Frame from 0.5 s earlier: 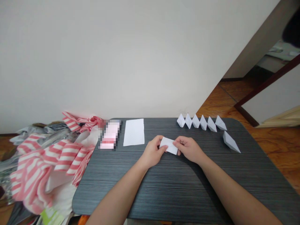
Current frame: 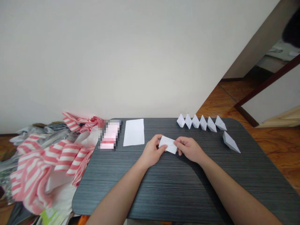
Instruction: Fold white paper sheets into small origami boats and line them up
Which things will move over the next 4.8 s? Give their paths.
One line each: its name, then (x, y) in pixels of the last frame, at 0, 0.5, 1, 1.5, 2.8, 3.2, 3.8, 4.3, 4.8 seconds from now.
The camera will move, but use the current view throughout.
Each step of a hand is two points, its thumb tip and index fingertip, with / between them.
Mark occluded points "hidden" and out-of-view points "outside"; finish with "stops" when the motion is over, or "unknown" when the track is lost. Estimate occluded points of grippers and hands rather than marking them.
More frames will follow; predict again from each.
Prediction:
left hand: (167, 146)/(166, 139) (168, 147)/(165, 136) (168, 147)/(166, 137) (167, 146)/(164, 136) (167, 145)/(166, 147) (166, 144)/(167, 147) (166, 143)/(165, 146) (164, 141)/(165, 143) (165, 142)/(164, 143)
right hand: (176, 143)/(177, 149) (173, 145)/(174, 149) (173, 146)/(174, 151) (175, 143)/(175, 150) (176, 143)/(176, 149) (175, 145)/(176, 151) (175, 144)/(169, 141) (175, 146)/(168, 143) (175, 144)/(169, 138)

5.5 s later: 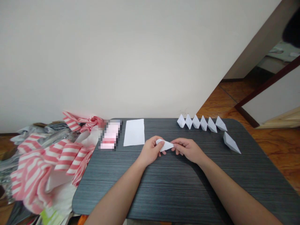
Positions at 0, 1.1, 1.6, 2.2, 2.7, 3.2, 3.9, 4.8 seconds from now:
left hand: (164, 142)/(165, 142) (164, 142)/(165, 143) (164, 142)/(165, 143) (164, 142)/(165, 142) (165, 143)/(165, 142) (166, 144)/(167, 143) (167, 145)/(168, 145) (168, 146)/(169, 147)
right hand: (175, 145)/(171, 144) (176, 141)/(173, 145) (174, 145)/(174, 151) (174, 145)/(175, 152) (174, 145)/(176, 152) (174, 145)/(175, 151) stops

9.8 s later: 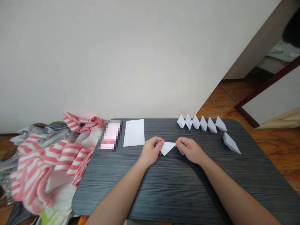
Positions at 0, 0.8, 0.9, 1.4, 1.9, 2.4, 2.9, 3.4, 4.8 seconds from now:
folded white paper sheet: (167, 148) (167, 147) (167, 147) (168, 147) (169, 146) (173, 148) (173, 151) (173, 151) (170, 146)
left hand: (164, 142)/(165, 143) (164, 142)/(165, 143) (164, 142)/(165, 143) (164, 142)/(166, 143) (167, 145)/(168, 142) (167, 146)/(166, 147) (169, 148)/(169, 150) (171, 149)/(170, 153) (165, 142)/(167, 147)
right hand: (177, 143)/(178, 149) (176, 144)/(174, 147) (176, 143)/(177, 148) (175, 146)/(172, 143) (177, 143)/(174, 143) (176, 143)/(177, 144) (174, 144)/(174, 146) (172, 145)/(172, 148) (175, 143)/(175, 150)

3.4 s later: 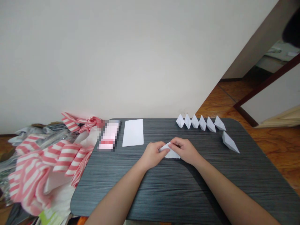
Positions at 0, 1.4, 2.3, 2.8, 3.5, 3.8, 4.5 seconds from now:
folded white paper sheet: (171, 151) (168, 146) (166, 147) (164, 146) (163, 148) (163, 147) (164, 150)
left hand: (169, 149)/(168, 153) (163, 142)/(165, 147) (163, 143)/(164, 149) (163, 142)/(163, 146) (164, 145)/(165, 147) (165, 146)/(164, 147) (166, 148)/(164, 150)
right hand: (170, 145)/(170, 148) (173, 143)/(173, 149) (173, 144)/(174, 151) (170, 154)/(167, 144) (172, 149)/(170, 150) stops

